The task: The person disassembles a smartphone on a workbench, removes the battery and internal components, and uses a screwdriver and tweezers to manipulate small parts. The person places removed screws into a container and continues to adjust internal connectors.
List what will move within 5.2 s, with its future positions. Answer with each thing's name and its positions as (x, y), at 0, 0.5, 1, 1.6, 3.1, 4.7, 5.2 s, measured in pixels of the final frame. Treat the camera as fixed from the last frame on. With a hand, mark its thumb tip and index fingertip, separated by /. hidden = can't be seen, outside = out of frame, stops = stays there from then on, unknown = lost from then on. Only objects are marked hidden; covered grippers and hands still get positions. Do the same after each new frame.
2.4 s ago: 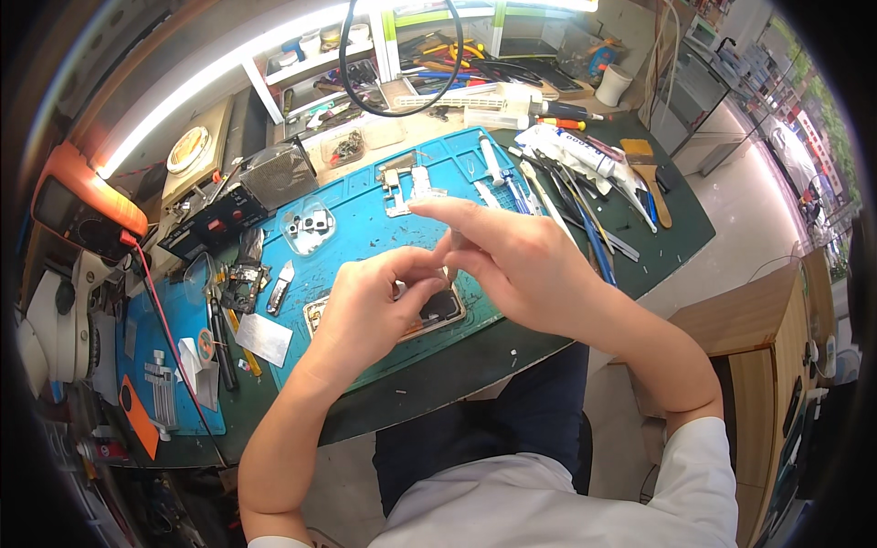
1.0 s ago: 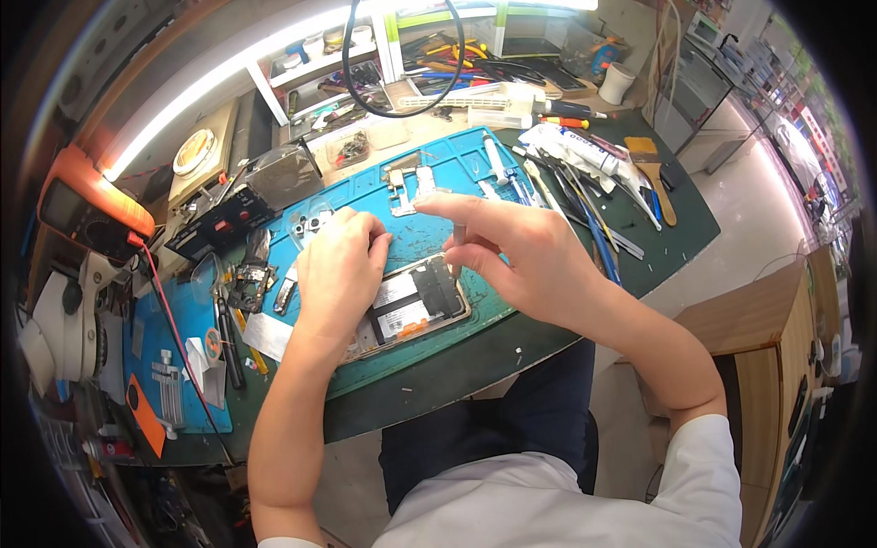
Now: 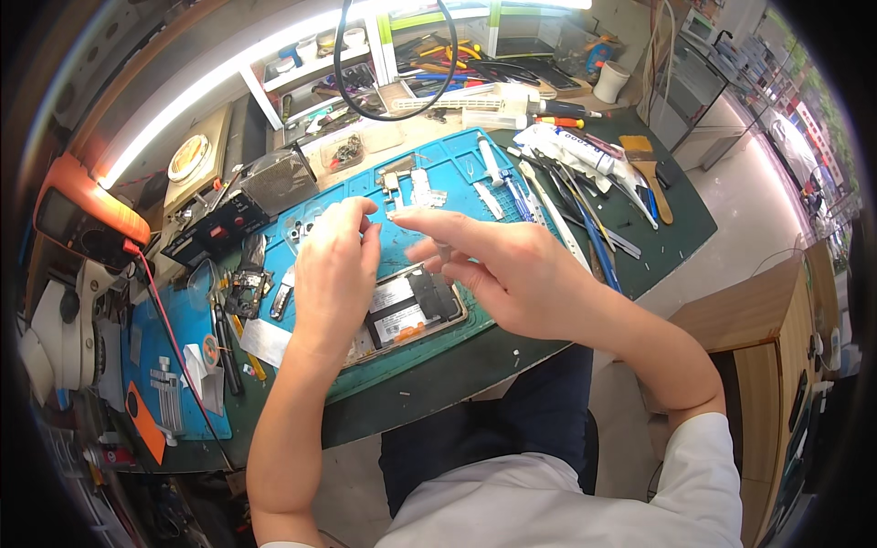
silver precision screwdriver with copper cap: (444, 255) (444, 255) (446, 254) (469, 223) (434, 230) (426, 222) (423, 222)
left hand: (369, 229)/(366, 214) (376, 230)/(376, 210) (382, 231)/(380, 214) (414, 252)/(410, 227) (410, 271)/(413, 244) (372, 248)/(364, 245) (370, 251)/(363, 247)
right hand: (436, 275)/(399, 214) (444, 266)/(403, 210) (442, 268)/(406, 206) (460, 234)/(447, 160) (436, 227)/(419, 193) (422, 230)/(390, 171) (421, 228)/(389, 168)

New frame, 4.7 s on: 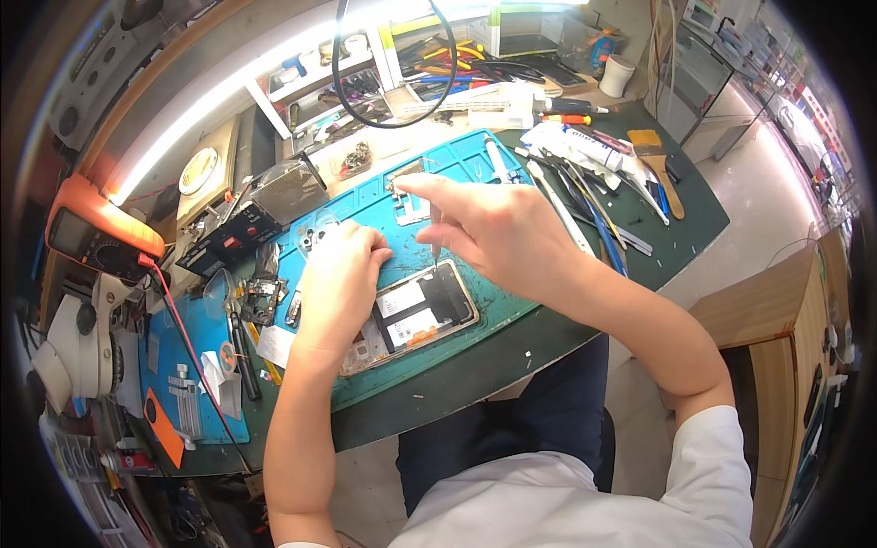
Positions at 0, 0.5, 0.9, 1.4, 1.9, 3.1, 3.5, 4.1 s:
silver precision screwdriver with copper cap: (436, 227) (433, 227) (431, 232) (432, 227) (457, 181) (468, 191) (467, 194) (491, 280)
left hand: (385, 253)/(377, 251) (383, 256)/(376, 252) (380, 246)/(377, 232) (380, 238)/(381, 222) (404, 231)/(405, 214) (388, 228)/(398, 211) (388, 228)/(400, 212) (450, 317)/(453, 277)
right hand: (432, 235)/(398, 178) (432, 233)/(397, 175) (426, 242)/(393, 192) (425, 238)/(396, 185) (449, 183)/(457, 115) (475, 192)/(470, 134) (466, 198)/(471, 142) (490, 288)/(473, 247)

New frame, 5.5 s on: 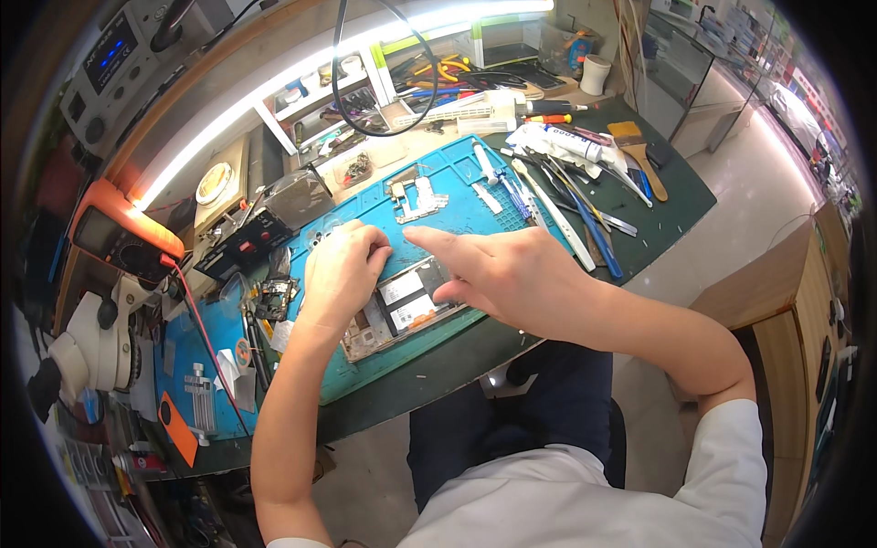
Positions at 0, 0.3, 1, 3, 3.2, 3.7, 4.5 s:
silver precision screwdriver with copper cap: hidden hidden (468, 215) (438, 217) (436, 225) (438, 221) (456, 208)
left hand: (386, 253)/(378, 251) (385, 252)/(376, 245) (430, 271)/(430, 245) (366, 239)/(360, 236) (347, 228)/(344, 214) (332, 221)/(326, 205) (417, 262)/(412, 240)
right hand: (464, 280)/(414, 231) (446, 284)/(409, 228) (461, 226)/(446, 146) (429, 231)/(398, 173) (424, 231)/(395, 173) (427, 225)/(405, 172) (451, 215)/(432, 151)

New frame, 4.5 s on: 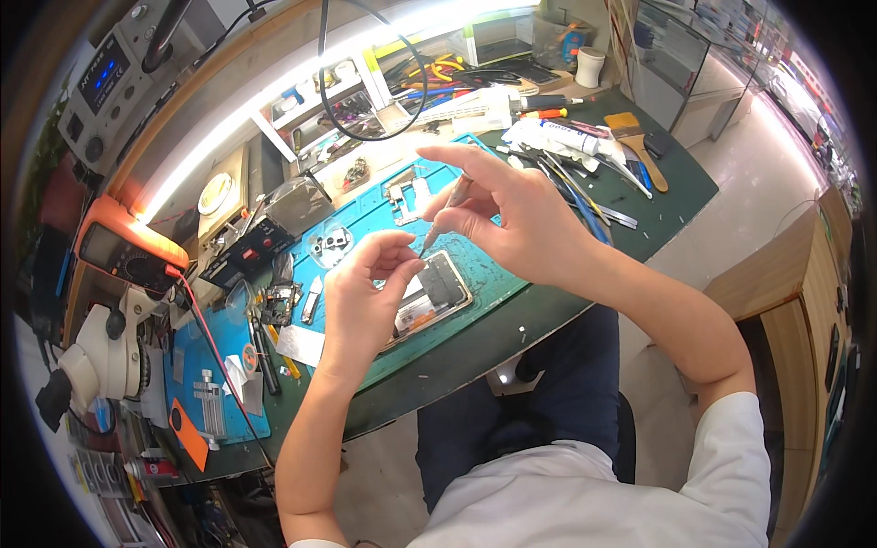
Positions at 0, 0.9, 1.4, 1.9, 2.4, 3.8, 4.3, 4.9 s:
silver precision screwdriver with copper cap: (449, 208) (467, 263) (466, 267) (467, 262) (472, 251) (463, 267) (471, 273) (478, 263)
left hand: (416, 263)/(410, 241) (444, 310)/(455, 279) (450, 310)/(458, 276) (460, 306)/(455, 292) (461, 297)/(452, 290) (341, 254)/(344, 240) (270, 259)/(269, 246) (277, 265)/(274, 254)
right hand: (445, 215)/(423, 152) (471, 271)/(442, 238) (476, 280)/(444, 248) (477, 271)/(442, 234) (470, 262)/(447, 219) (455, 290)/(421, 232) (467, 292)/(430, 231) (478, 282)/(430, 223)

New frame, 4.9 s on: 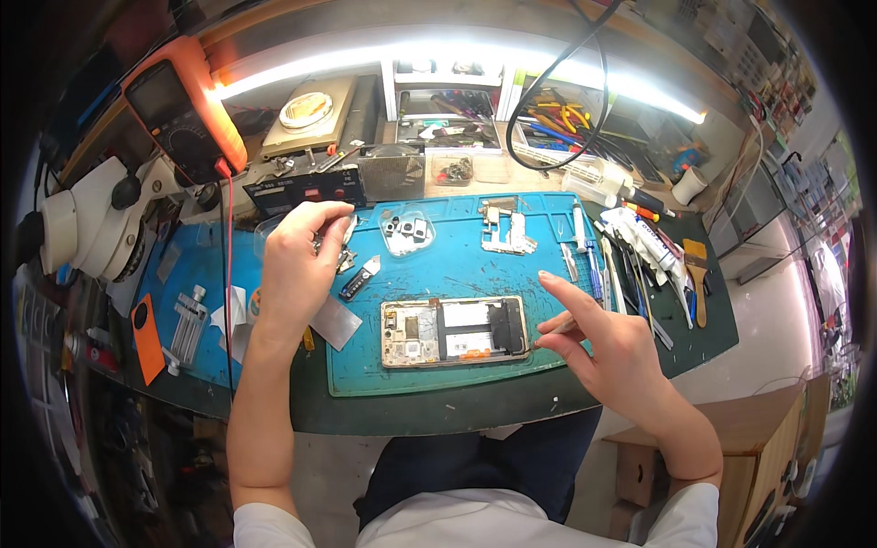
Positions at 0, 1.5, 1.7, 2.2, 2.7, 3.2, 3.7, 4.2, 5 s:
silver precision screwdriver with copper cap: (560, 330) hidden hidden hidden hidden hidden (674, 274) (651, 278) (628, 286)
small clear plastic box of screws: (454, 170) (454, 170) (456, 174) (452, 172) (452, 172) (559, 311) stops
left hand: (343, 222)/(345, 209) (353, 238)/(353, 225) (351, 237)/(352, 221) (350, 234)/(352, 218) (348, 235)/(350, 219) (384, 255)/(390, 239) (501, 304)/(505, 290) (533, 310)/(542, 301) (538, 322)/(540, 304)
right hand: (546, 343)/(541, 274) (468, 195)/(474, 152) (458, 192)/(468, 152) (455, 194)/(450, 159) (451, 191)/(456, 148) (553, 335)/(556, 275) (701, 232)/(659, 249) (675, 241)/(636, 264) (614, 275)/(607, 288)

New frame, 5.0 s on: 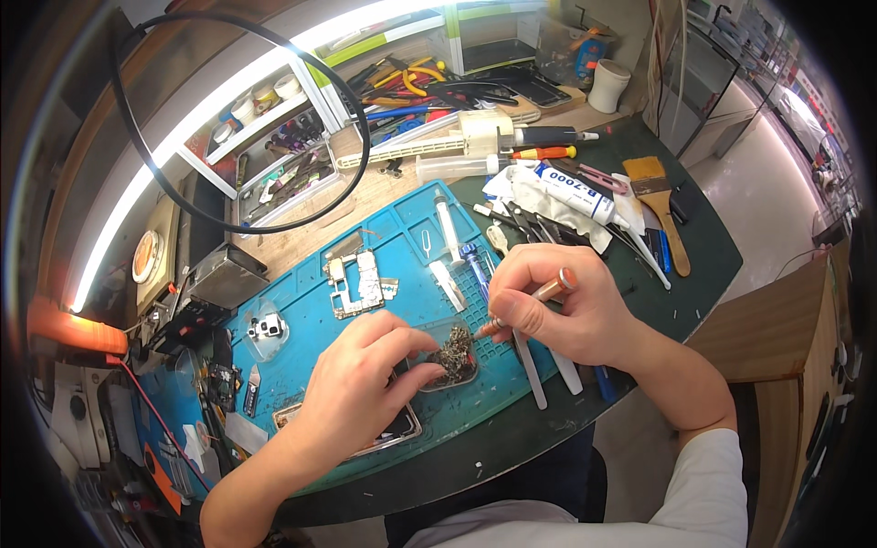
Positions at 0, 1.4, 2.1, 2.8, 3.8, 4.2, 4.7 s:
silver precision screwdriver with copper cap: (526, 304) (520, 315) (535, 282) (521, 338) (331, 353) (329, 359) (303, 397)
small clear plastic box of screws: (449, 356) (451, 357) (458, 360) (409, 372) stops
left hand: (435, 376)/(429, 353) (438, 378)/(434, 354) (452, 368)/(450, 358) (248, 378)/(238, 356) (258, 378)/(273, 362) (263, 382)/(279, 363) (275, 405)/(277, 382)
right hand: (492, 302)/(498, 315) (488, 316)/(497, 325) (515, 261)/(510, 277) (506, 348)/(496, 321) (330, 368)/(324, 312) (332, 366)/(315, 320) (306, 405)/(281, 320)

